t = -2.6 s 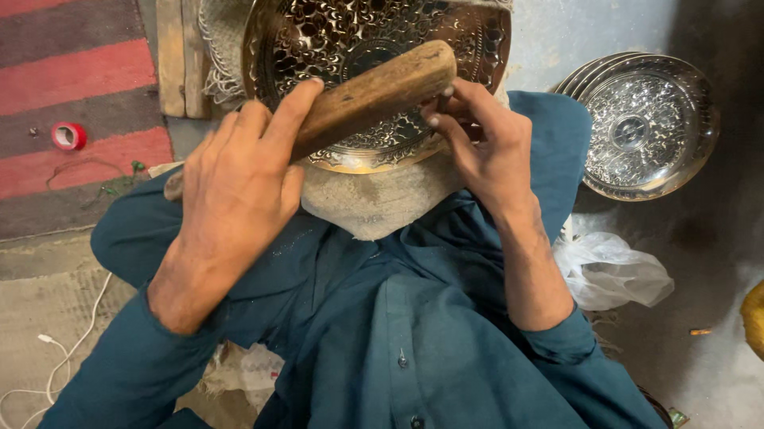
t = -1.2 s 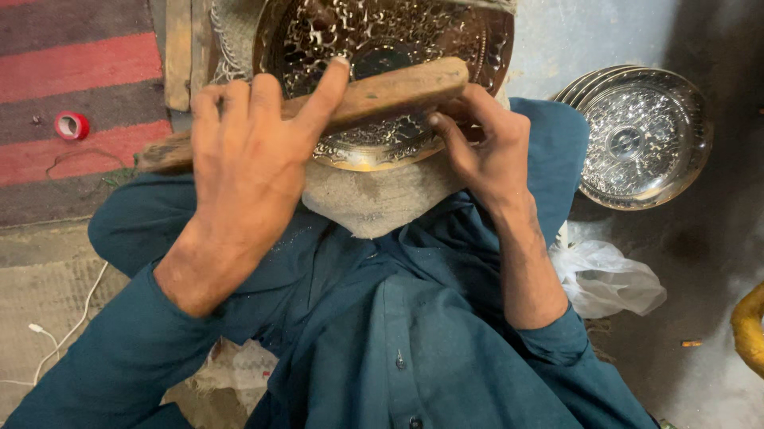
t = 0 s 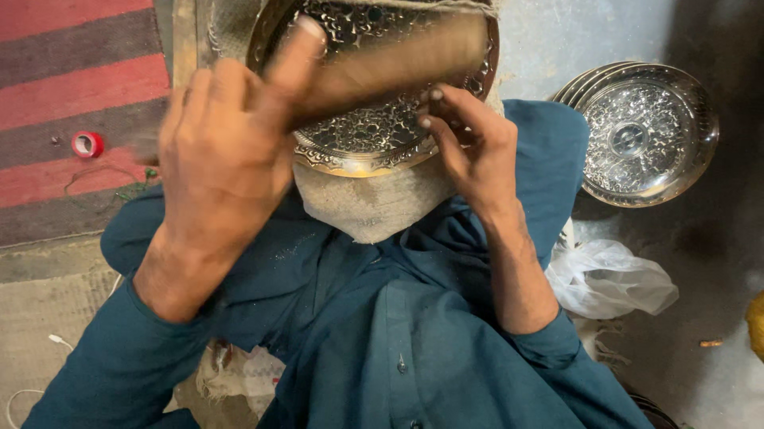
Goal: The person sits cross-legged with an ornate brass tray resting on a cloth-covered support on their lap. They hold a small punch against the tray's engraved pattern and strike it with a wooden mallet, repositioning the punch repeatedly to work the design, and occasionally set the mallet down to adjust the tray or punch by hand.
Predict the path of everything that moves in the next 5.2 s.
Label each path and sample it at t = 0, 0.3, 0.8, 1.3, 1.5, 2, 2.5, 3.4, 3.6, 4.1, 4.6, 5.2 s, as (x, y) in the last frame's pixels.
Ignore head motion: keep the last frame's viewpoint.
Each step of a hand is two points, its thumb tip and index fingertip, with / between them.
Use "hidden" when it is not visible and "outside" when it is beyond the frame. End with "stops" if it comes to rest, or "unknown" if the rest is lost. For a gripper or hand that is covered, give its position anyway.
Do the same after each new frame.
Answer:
wooden mallet stick: (322, 93) (300, 131) (302, 307) (318, 300) (318, 300) (318, 300) (318, 300) (318, 300) (318, 300) (327, 298) (269, 288) (284, 133)
small metal punch: (431, 104) (470, 102) hidden hidden hidden hidden hidden hidden (570, 95) (483, 118) (405, 121) (409, 125)
beige rope: (412, 5) (412, 5) (412, 5) (412, 5) (412, 5) outside outside (285, 21) stops
left hand: (282, 125)/(304, 40) (271, 171)/(293, 94) (303, 322)/(309, 288) (295, 135)/(276, 116) (272, 89)/(262, 67) outside outside/(280, 28) (229, 39)/(240, 36) (204, 163)/(204, 152) (329, 316)/(318, 292) (252, 317)/(261, 258) (264, 182)/(276, 109)
right hand: (428, 120)/(432, 99) (466, 107)/(474, 79) (610, 427)/outside (545, 172)/(551, 162) (522, 37)/(509, 16) outside outside outside/(541, 7) (564, 92)/(569, 82) (475, 130)/(489, 106) (395, 127)/(405, 112) (395, 140)/(407, 113)

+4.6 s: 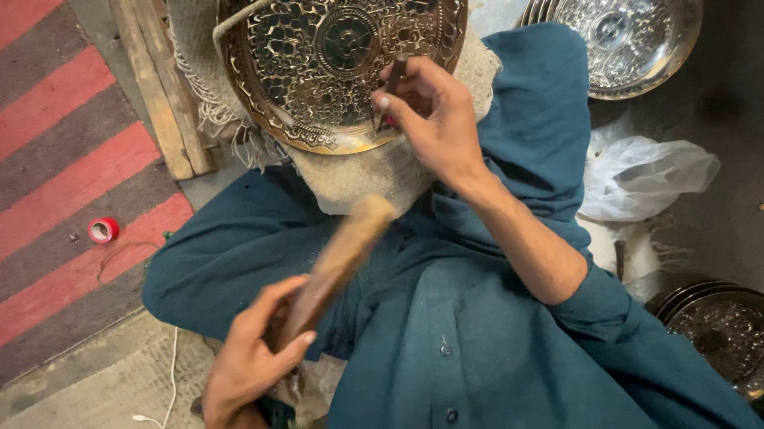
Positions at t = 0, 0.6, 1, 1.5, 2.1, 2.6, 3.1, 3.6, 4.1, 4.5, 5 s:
wooden mallet stick: (320, 292) (287, 121) (270, 57) (299, 35) (302, 33) (265, 42) (288, 31) (301, 16) (254, 29) (300, 72) (300, 35)
left hand: (312, 331)/(300, 273) (279, 193)/(266, 117) (247, 137)/(273, 52) (251, 126)/(284, 39) (258, 107)/(287, 30) (246, 106)/(283, 28) (253, 108)/(279, 25) (255, 123)/(271, 16) (235, 108)/(266, 30) (274, 165)/(286, 66) (267, 130)/(291, 24)
right hand: (381, 100)/(386, 81) (386, 113)/(388, 82) (386, 116)/(387, 85) (383, 116)/(387, 91) (380, 114)/(386, 88) (380, 118)/(381, 89) (382, 118)/(383, 90) (383, 111)/(385, 81) (386, 105)/(388, 84) (394, 113)/(392, 80) (393, 114)/(395, 87)

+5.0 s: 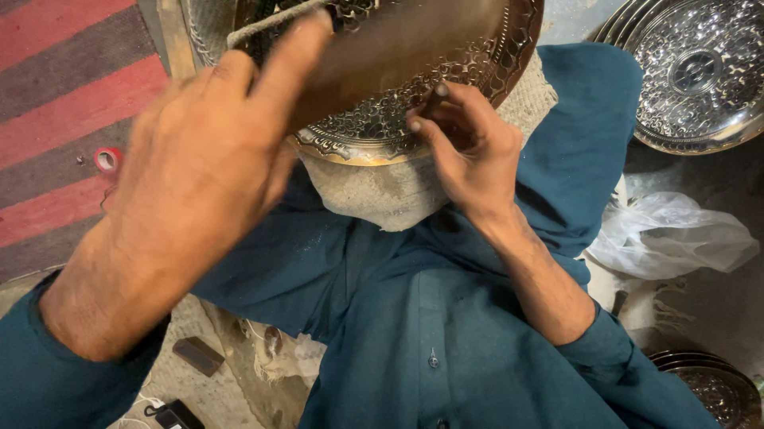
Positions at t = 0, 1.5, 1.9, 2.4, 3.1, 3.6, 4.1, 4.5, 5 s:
wooden mallet stick: (310, 93) (313, 85) (286, 99) (249, 106) (311, 79) (280, 106) (301, 97) (307, 86) (310, 83)
left hand: (276, 128)/(320, 26) (260, 97)/(309, 37) (263, 120)/(303, 31) (254, 96)/(302, 22) (281, 130)/(311, 17) (275, 106)/(322, 29) (283, 114)/(322, 27) (262, 99)/(316, 26) (273, 118)/(318, 13)
right hand: (421, 121)/(430, 93) (420, 118)/(426, 86) (422, 116)/(431, 80) (422, 116)/(430, 83) (428, 115)/(444, 79) (427, 117)/(438, 84) (430, 117)/(441, 85) (429, 116)/(442, 79) (429, 110)/(444, 76)

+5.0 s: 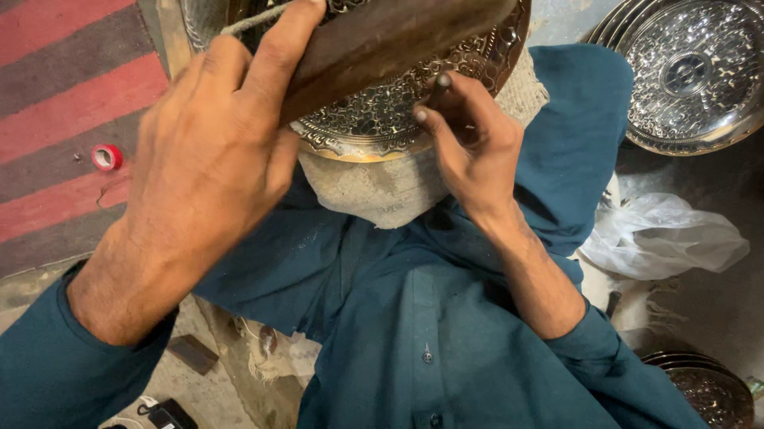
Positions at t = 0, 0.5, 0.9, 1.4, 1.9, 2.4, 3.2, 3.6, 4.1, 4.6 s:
wooden mallet stick: (308, 79) (281, 95) (298, 73) (312, 83) (291, 96) (278, 96) (263, 96) (303, 92) (311, 92) (289, 103)
left hand: (271, 113)/(316, 10) (258, 119)/(293, 34) (287, 125)/(299, 19) (272, 111)/(322, 26) (278, 115)/(315, 22) (268, 99)/(320, 14) (261, 82)/(307, 10) (282, 131)/(307, 29) (279, 119)/(328, 28) (275, 107)/(324, 32)

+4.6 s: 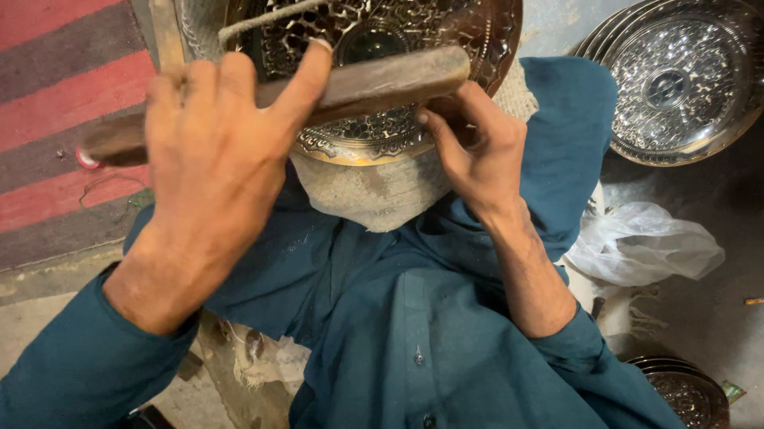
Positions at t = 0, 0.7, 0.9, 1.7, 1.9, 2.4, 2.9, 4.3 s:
wooden mallet stick: (281, 105) (304, 74) (300, 87) (302, 100) (305, 74) (289, 107) (315, 86) (302, 91)
small metal punch: (433, 96) (431, 96) (437, 93) (448, 93) (450, 92) (446, 92) (443, 91) (435, 91)
left hand: (267, 109)/(317, 36) (255, 105)/(307, 29) (264, 116)/(305, 29) (272, 132)/(300, 39) (292, 131)/(291, 20) (267, 114)/(319, 30) (271, 110)/(318, 31) (263, 112)/(295, 19)
right hand: (426, 114)/(434, 77) (427, 113)/(432, 81) (429, 109)/(438, 78) (439, 108)/(451, 71) (439, 107)/(453, 71) (434, 107)/(447, 71) (433, 108)/(445, 75) (433, 107)/(436, 69)

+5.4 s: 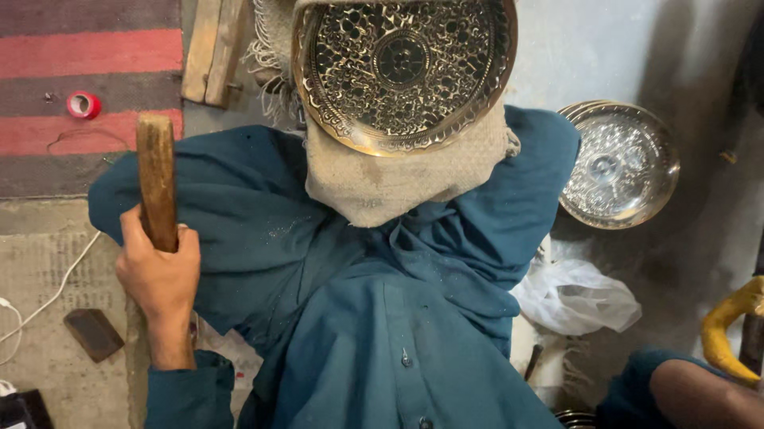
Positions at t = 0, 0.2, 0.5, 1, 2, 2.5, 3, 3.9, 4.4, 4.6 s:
wooden mallet stick: (160, 220) (159, 227) (252, 298) (310, 295) (310, 295) (310, 295) (310, 295) (300, 296) (297, 275) (257, 266)
small metal punch: hidden hidden hidden hidden hidden (522, 171) (508, 162) (484, 144) (420, 121) (416, 118)
beige rope: (328, 2) (328, 2) (328, 2) (328, 2) (328, 2) (328, 2) (402, 37) outside stops
left hand: (181, 228)/(150, 210) (185, 228)/(152, 210) (260, 291)/(250, 281) (313, 129)/(295, 103) (237, 69)/(240, 68) (243, 104)/(250, 101) (276, 24)/(279, 11) (293, 309)/(292, 286) (288, 291)/(300, 268) (262, 291)/(273, 253)

